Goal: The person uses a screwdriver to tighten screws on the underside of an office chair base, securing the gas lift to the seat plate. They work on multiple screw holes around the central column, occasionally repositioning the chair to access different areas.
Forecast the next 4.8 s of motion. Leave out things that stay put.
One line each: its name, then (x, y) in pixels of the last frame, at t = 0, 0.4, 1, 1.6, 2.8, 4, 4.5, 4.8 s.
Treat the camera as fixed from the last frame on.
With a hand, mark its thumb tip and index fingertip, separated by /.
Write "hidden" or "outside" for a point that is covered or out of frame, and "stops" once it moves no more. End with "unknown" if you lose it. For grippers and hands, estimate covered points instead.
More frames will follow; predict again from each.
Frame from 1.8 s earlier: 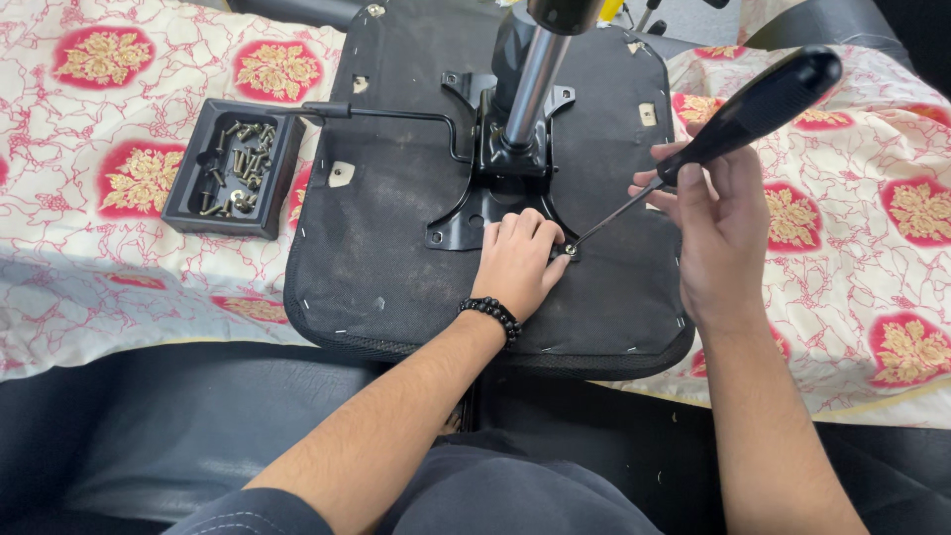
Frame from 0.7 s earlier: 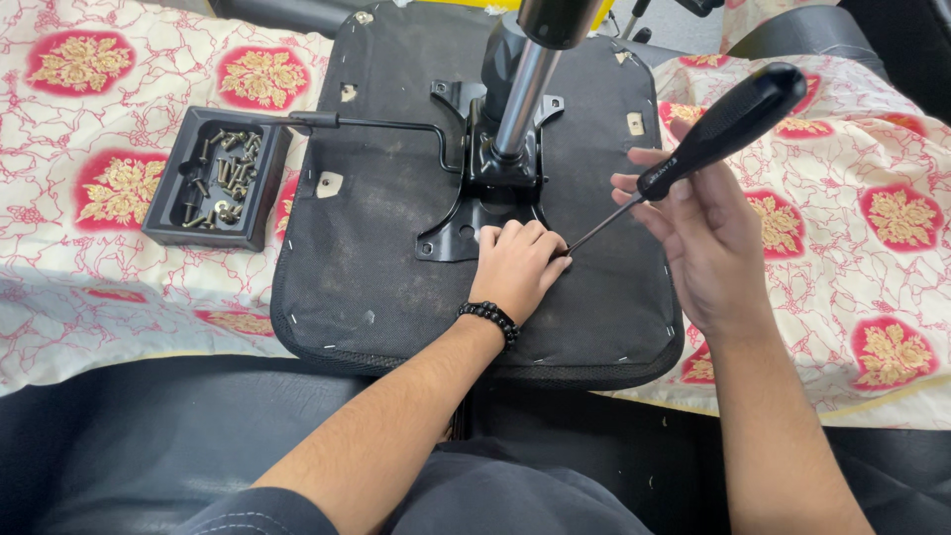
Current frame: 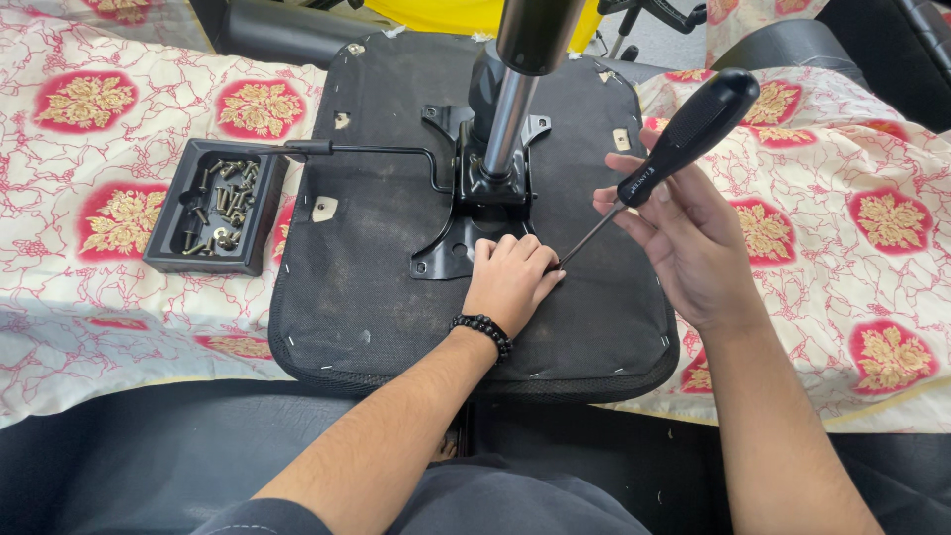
large black-handled screwdriver: (652, 174) (651, 170) (639, 162) (645, 172) (651, 184) (646, 169) (442, 260) (421, 259)
left hand: (561, 275)/(551, 266) (560, 277)/(551, 267) (562, 273)/(550, 270) (560, 275)/(551, 267) (562, 275)/(556, 267) (543, 296)/(553, 273) (288, 241)/(290, 239) (239, 222)/(232, 214)
right hand: (659, 185)/(643, 135) (660, 181)/(645, 129) (637, 174)/(625, 130) (621, 190)/(639, 150) (643, 200)/(647, 159) (630, 194)/(647, 153) (435, 276)/(432, 248) (409, 267)/(411, 240)

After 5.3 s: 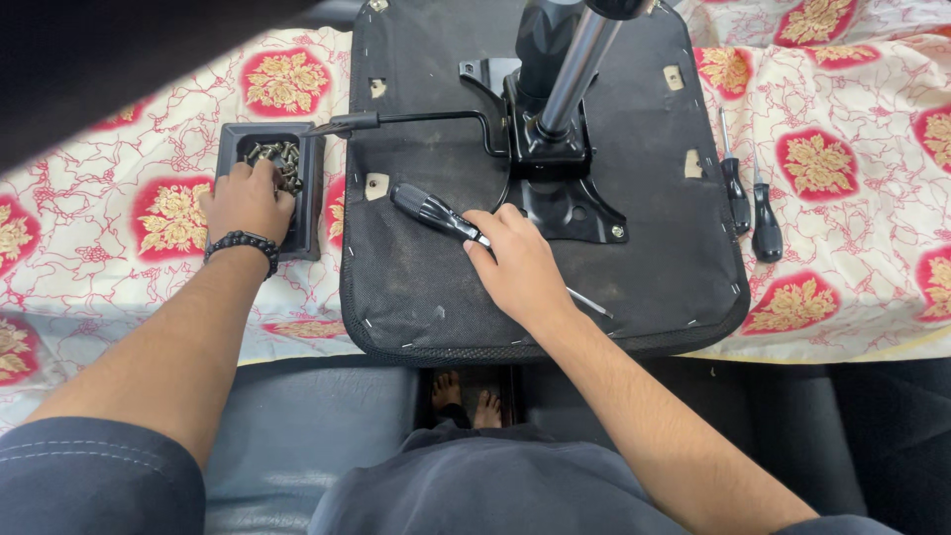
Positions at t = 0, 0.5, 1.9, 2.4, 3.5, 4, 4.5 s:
large black-handled screwdriver: (478, 236) (480, 234) (676, 240) (680, 180) (677, 183) (680, 189) (677, 193)
brass screw: hidden hidden (481, 124) (476, 97) (474, 78) (473, 77) (481, 73)
left hand: (280, 198)/(272, 182) (277, 184)/(268, 180) (472, 107)/(469, 107) (468, 78)/(464, 83) (473, 56)/(473, 51) (470, 64)/(476, 54) (473, 68)/(483, 63)
right hand: (467, 244)/(465, 218) (472, 245)/(474, 216) (654, 245)/(661, 246) (663, 155)/(666, 178) (650, 172)/(658, 185) (654, 178)/(662, 193) (651, 183)/(659, 197)

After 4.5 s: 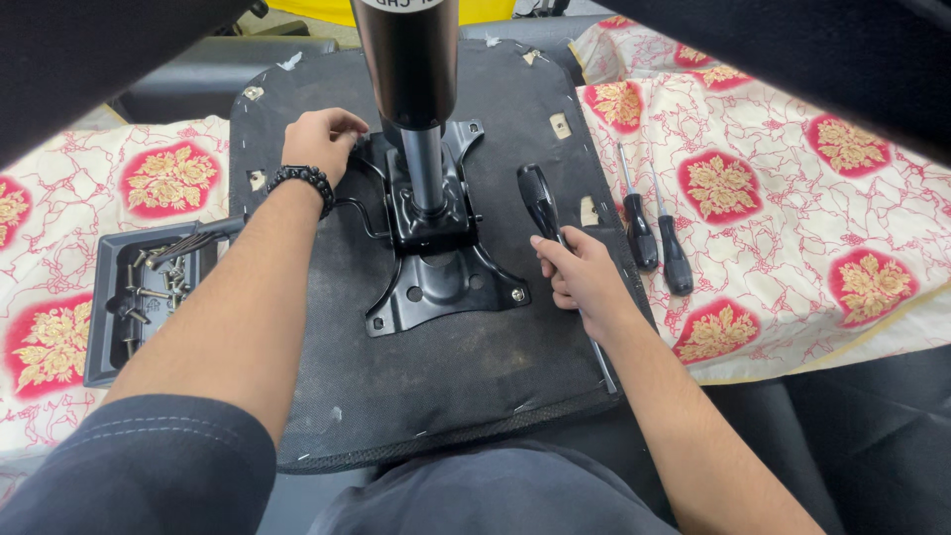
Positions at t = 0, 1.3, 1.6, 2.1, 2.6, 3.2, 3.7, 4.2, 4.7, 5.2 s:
large black-handled screwdriver: (563, 250) (536, 228) stops
right hand: (535, 242)/(547, 255) (514, 227)/(535, 208) stops

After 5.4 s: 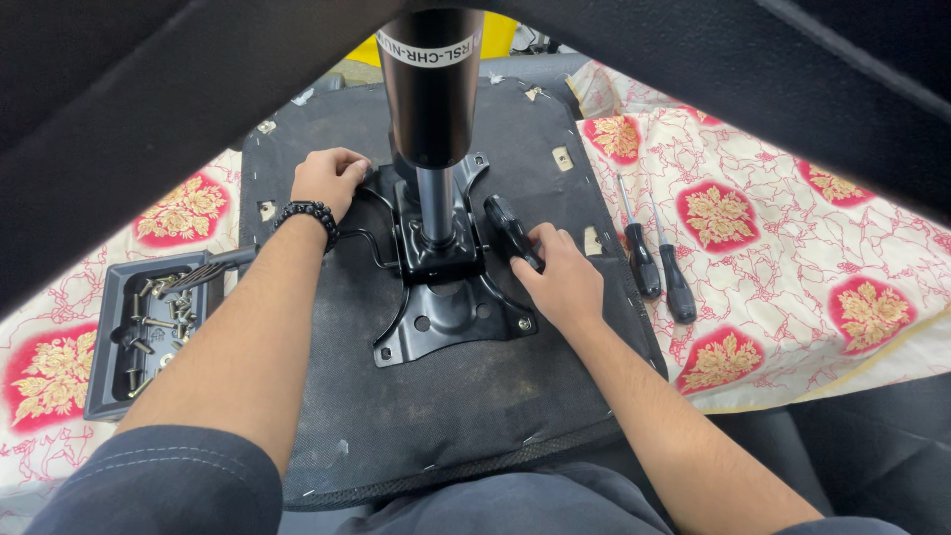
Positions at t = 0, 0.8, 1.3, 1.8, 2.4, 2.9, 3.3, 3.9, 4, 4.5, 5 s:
large black-handled screwdriver: (533, 262) (534, 260) (538, 259) (543, 188) (555, 122) (532, 116) (538, 93) (611, 203) (610, 225) (554, 283) (441, 262)
left hand: (361, 167)/(364, 165) (357, 165)/(368, 158) (361, 164)/(361, 152) (363, 170)/(369, 155) (362, 166)/(359, 159) (359, 168)/(363, 160) (355, 176)/(366, 155) (365, 175)/(369, 155) (367, 173)/(369, 155) (370, 170)/(369, 153) (370, 157)/(360, 139)
right hand: (515, 262)/(532, 246) (515, 262)/(533, 245) (517, 249)/(525, 241) (550, 163)/(545, 167) (554, 104)/(559, 104) (506, 118)/(509, 118) (529, 88)/(529, 100) (576, 184)/(558, 192) (576, 199)/(553, 210) (502, 239)/(482, 268) (375, 247)/(360, 256)

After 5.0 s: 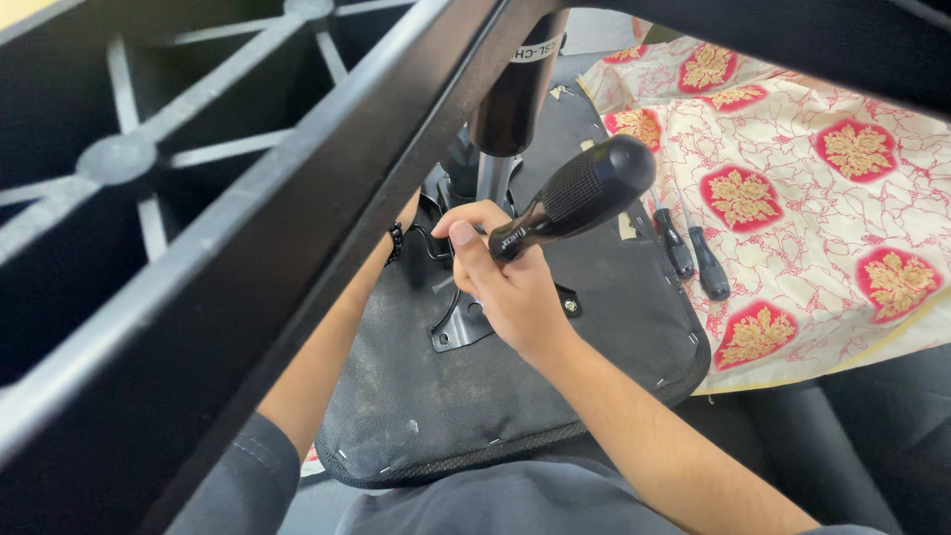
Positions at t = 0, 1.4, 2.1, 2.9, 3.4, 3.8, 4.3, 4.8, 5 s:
large black-handled screwdriver: (517, 238) (515, 239) (451, 212) (370, 191) (368, 169) (398, 115) (419, 79) (414, 84) (415, 88)
left hand: (407, 167)/(394, 152) (415, 201)/(409, 183) (407, 211)/(392, 184) (401, 192)/(401, 172) (401, 196)/(400, 186) (390, 196)/(407, 186) (401, 199)/(408, 187) (406, 193)/(407, 185) (406, 192)/(409, 183)
right hand: (460, 230)/(442, 242) (521, 268)/(506, 221) (445, 245)/(428, 202) (346, 219)/(362, 247) (341, 188)/(350, 199) (377, 135)/(391, 139) (394, 106)/(411, 101) stops

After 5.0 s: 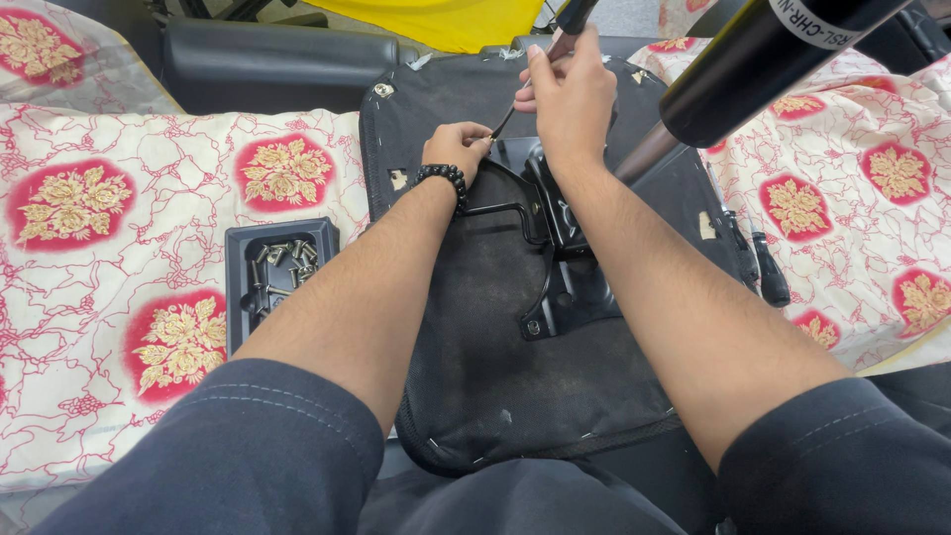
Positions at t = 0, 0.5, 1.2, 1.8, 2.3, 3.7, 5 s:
large black-handled screwdriver: (566, 30) (566, 28) (557, 37) (570, 31) (565, 29) (532, 26) (540, 28)
left hand: (488, 142)/(489, 133) (486, 141)/(490, 133) (472, 147)/(489, 137) (485, 144)/(488, 134) (488, 139)/(489, 133) (498, 132)/(491, 135) (503, 129)/(498, 136)
right hand: (534, 48)/(554, 37) (534, 46)/(551, 32) (536, 48)/(541, 45) (536, 43)/(553, 43) (529, 47)/(546, 42) (502, 85)/(507, 86) (504, 84)/(516, 90)

